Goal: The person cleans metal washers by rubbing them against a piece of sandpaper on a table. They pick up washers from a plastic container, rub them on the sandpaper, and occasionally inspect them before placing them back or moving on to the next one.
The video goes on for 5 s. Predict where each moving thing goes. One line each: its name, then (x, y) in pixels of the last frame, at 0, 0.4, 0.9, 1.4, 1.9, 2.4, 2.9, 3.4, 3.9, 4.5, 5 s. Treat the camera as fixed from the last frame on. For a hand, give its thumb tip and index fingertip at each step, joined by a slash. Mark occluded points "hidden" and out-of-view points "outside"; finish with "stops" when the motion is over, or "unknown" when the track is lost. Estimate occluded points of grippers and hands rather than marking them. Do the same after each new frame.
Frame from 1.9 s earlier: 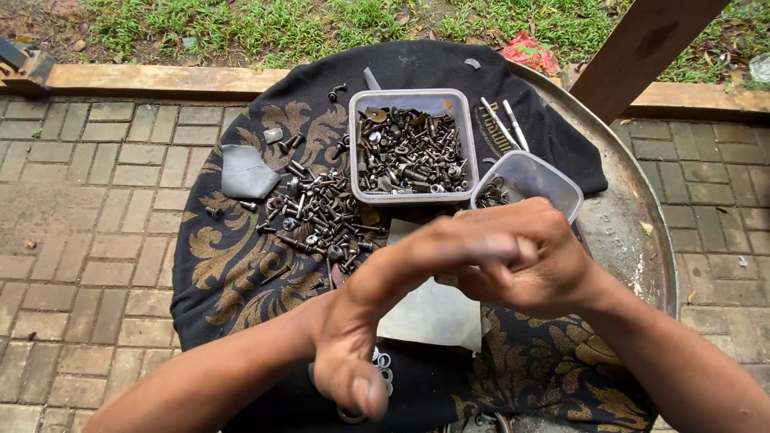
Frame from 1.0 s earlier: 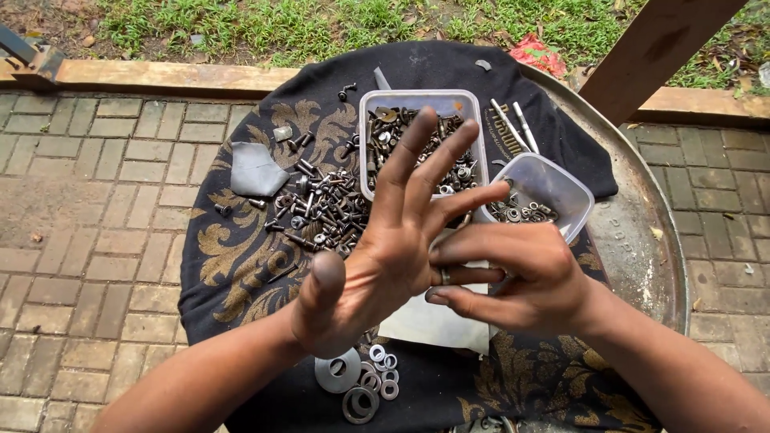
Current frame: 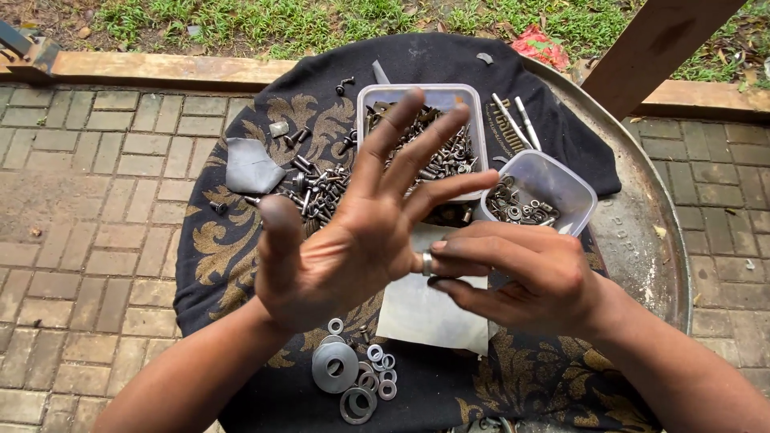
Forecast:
small silver metal ring washer: (427, 263) (428, 260) (429, 269) (431, 275) (438, 287) (430, 264) (428, 277) (431, 286) (424, 276) (431, 282) (429, 266)
left hand: (274, 208)/(423, 99) (283, 201)/(425, 99) (282, 205)/(427, 99) (260, 198)/(421, 97) (270, 198)/(438, 109) (292, 200)/(452, 115) (288, 175)/(452, 114) (297, 158)/(460, 122) (286, 187)/(442, 105) (290, 172)/(442, 111) (301, 161)/(450, 113)
right hand: (437, 286)/(436, 254) (437, 275)/(441, 252) (429, 283)/(427, 244) (424, 290)/(429, 259) (427, 297)/(441, 275) (426, 276)/(434, 243) (421, 281)/(433, 262) (422, 295)/(436, 273) (425, 296)/(430, 271) (425, 289)/(441, 279) (428, 301)/(437, 282)

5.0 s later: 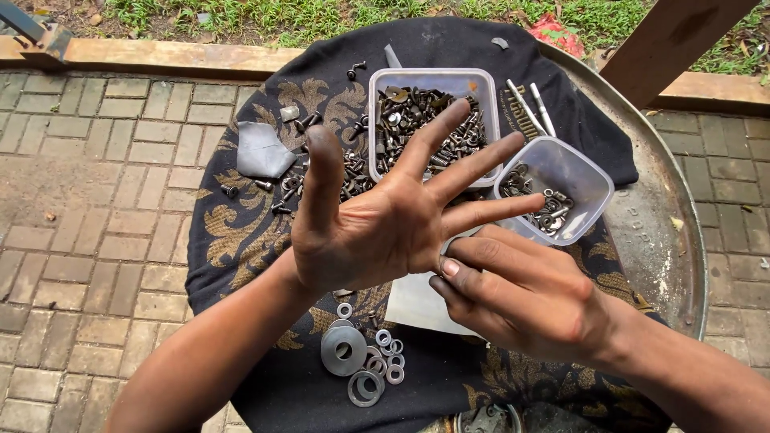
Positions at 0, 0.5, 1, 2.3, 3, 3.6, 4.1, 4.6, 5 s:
small silver metal ring washer: (444, 253) (444, 249) (449, 244) (447, 264) (432, 264) (479, 217) (511, 185) (481, 227) (473, 222)
left hand: (316, 141)/(469, 95) (331, 142)/(475, 102) (331, 143)/(479, 110) (304, 192)/(462, 90) (302, 177)/(472, 101) (250, 91)/(357, 18) (450, 209)/(464, 179) (471, 242)/(475, 213) (462, 229)/(467, 208)
right hand: (441, 288)/(451, 269) (448, 279)/(454, 271) (440, 275)/(464, 279) (442, 274)/(444, 248) (441, 286)/(445, 260) (508, 245)/(512, 210) (515, 195)/(515, 168) (493, 240)/(488, 211) (480, 235)/(480, 210)

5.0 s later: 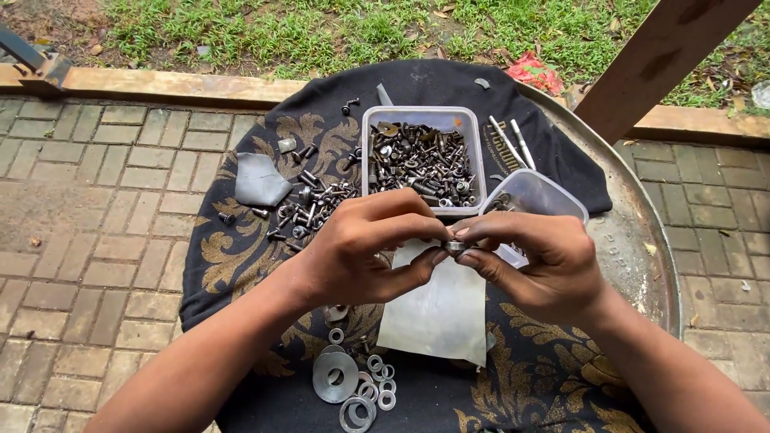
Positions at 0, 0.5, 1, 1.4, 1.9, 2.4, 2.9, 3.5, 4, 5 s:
small silver metal ring washer: (455, 247) (436, 289) hidden hidden hidden (428, 298) (414, 301) (409, 307) (423, 287) hidden
left hand: (444, 252)/(448, 234) (412, 296)/(410, 272) (397, 322)/(399, 271) (393, 322)/(402, 266) (393, 323)/(403, 267) (393, 323)/(399, 274) (392, 319)/(398, 274) (390, 314)/(398, 275) (390, 322)/(398, 271) (389, 314)/(397, 272)
right hand: (462, 258)/(461, 235) (444, 300)/(435, 288) (437, 313)/(429, 308) (443, 297)/(442, 294) (429, 316)/(428, 313) (437, 308)/(445, 302) (426, 312)/(414, 293) (423, 318)/(420, 313) (422, 294)/(430, 294) (433, 312)/(426, 306)

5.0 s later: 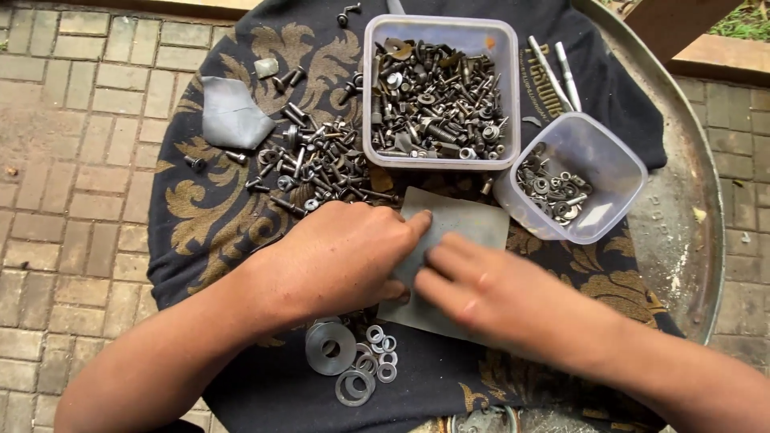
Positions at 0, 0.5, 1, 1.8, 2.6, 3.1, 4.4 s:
small silver metal ring washer: hidden hidden (429, 261) hidden (427, 253) hidden (444, 257)
left hand: (394, 284)/(405, 237) (399, 287)/(404, 239) (396, 294)/(402, 243) (399, 296)/(413, 230) (395, 298)/(406, 231) stops
right hand: (447, 286)/(439, 280) (461, 276)/(428, 261) (436, 263)/(445, 270) (433, 261)/(429, 265) (438, 264)/(424, 264) (441, 261)/(422, 261) (454, 257)/(439, 246)

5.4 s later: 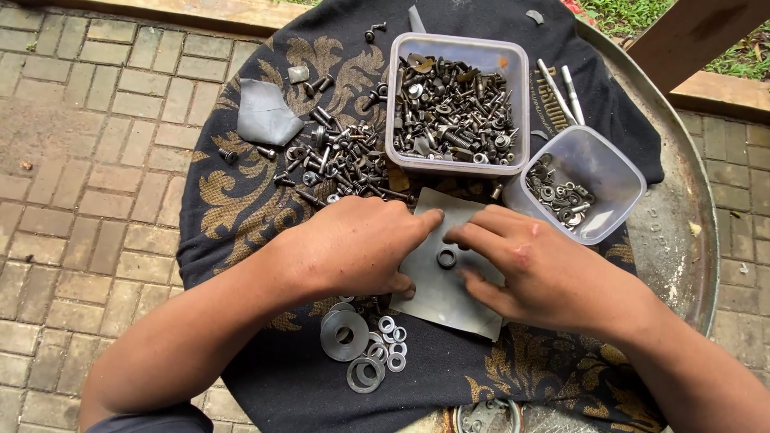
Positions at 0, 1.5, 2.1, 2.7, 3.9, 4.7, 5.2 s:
small silver metal ring washer: (446, 257) (437, 268) (455, 268) (471, 268) hidden hidden (442, 295)
left hand: (403, 289)/(420, 232) (404, 289)/(415, 230) (402, 294)/(424, 222) (404, 293)/(439, 216) (401, 288)/(443, 213) (420, 305)/(442, 209) (419, 307)/(440, 210)
right hand: (459, 272)/(445, 239) (441, 266)/(453, 274) (447, 261)/(449, 268) (490, 271)/(487, 276) (491, 324)/(476, 321) (482, 305)/(484, 315) (454, 297)/(457, 300)

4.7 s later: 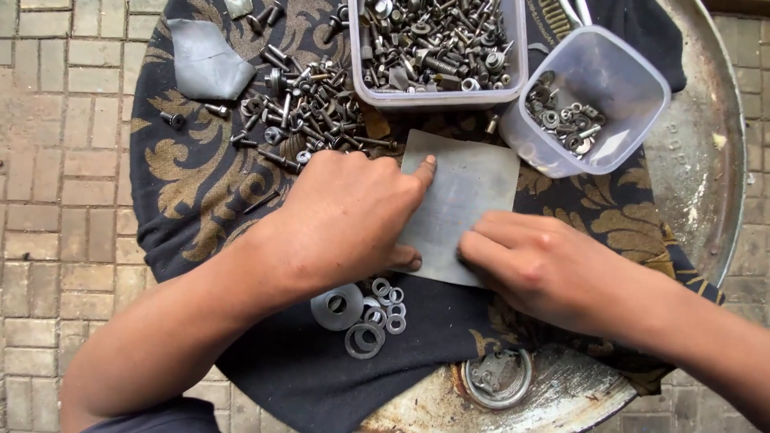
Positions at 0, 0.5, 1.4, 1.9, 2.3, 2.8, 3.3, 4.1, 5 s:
small silver metal ring washer: hidden (433, 252) (421, 252) (425, 250) (428, 247) (432, 251) hidden hidden (411, 260)
left hand: (412, 263)/(425, 154) (410, 265)/(424, 156) (409, 257)/(423, 155) (409, 259)/(423, 156) (407, 261)/(423, 157) (408, 263)/(423, 157) (404, 265)/(422, 156) (399, 254)/(423, 159) (397, 280)/(423, 157)
right hand: (479, 257)/(481, 267) (447, 252)/(450, 255) (434, 254)/(421, 242) (435, 254)/(422, 240) (436, 249)/(424, 236) (435, 256)/(443, 255) (480, 274)/(467, 274) (462, 271)/(438, 267) (423, 260)/(453, 268)

